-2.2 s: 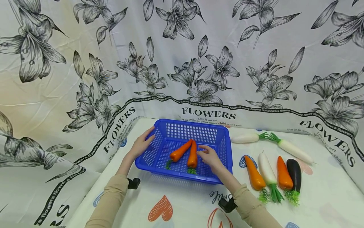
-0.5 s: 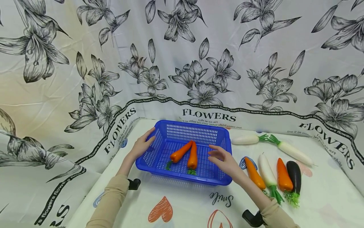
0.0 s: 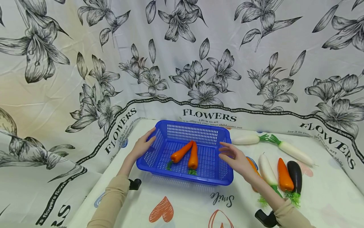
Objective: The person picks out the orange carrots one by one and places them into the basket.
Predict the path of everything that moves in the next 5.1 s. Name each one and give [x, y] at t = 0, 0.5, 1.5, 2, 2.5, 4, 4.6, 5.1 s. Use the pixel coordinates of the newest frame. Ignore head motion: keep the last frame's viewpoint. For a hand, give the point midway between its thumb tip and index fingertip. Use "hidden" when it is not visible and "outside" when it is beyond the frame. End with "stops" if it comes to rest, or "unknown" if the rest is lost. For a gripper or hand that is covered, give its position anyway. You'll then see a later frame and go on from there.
right hand: [217, 149] [230, 148] [250, 163] [250, 169] [248, 173] [245, 172] stops

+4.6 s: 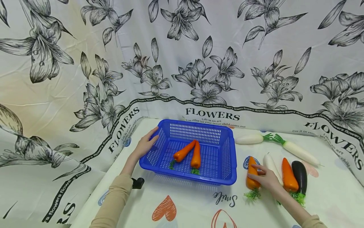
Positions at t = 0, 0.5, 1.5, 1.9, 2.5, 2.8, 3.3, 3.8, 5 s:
light orange carrot: [253, 174] [253, 174] [259, 167] [260, 163] [260, 160] [255, 159] [248, 156] [241, 153] [222, 149]
right hand: [248, 171] [249, 170] [256, 163] [258, 159] [259, 156] [254, 154] [247, 150] [240, 148] [221, 143]

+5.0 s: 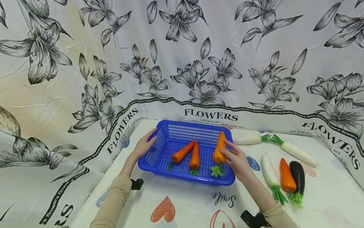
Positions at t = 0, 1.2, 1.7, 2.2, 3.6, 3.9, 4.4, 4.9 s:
light orange carrot: [220, 149] [208, 151] [201, 151] [202, 157] [197, 159] stops
right hand: [220, 144] [206, 146] [200, 146] [198, 152] [194, 163] stops

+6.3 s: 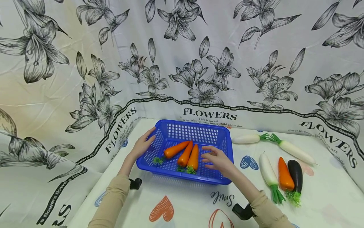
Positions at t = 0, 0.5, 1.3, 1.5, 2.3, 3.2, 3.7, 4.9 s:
right hand: [199, 152] [205, 151] [226, 151] [232, 151] [262, 158] [281, 165] [279, 173] [279, 172]

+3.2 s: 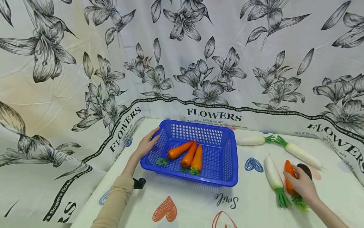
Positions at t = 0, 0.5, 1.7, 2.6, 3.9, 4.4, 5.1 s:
dark orange carrot: [291, 178] [290, 177] [289, 176] [292, 173] [289, 163] [277, 162] [262, 157]
right hand: [287, 168] [285, 176] [285, 175] [290, 171] [286, 161] [275, 160] [260, 155]

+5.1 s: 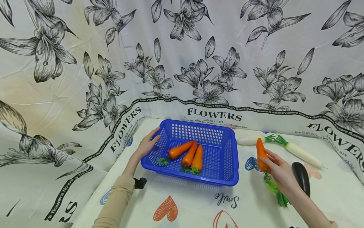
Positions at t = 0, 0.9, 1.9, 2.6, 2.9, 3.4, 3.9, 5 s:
dark orange carrot: [263, 156] [246, 151] [228, 145] [217, 147] [214, 150] [210, 156] [207, 160] [207, 160]
right hand: [260, 154] [244, 148] [226, 142] [214, 145] [212, 147] [207, 152] [205, 158] [205, 160]

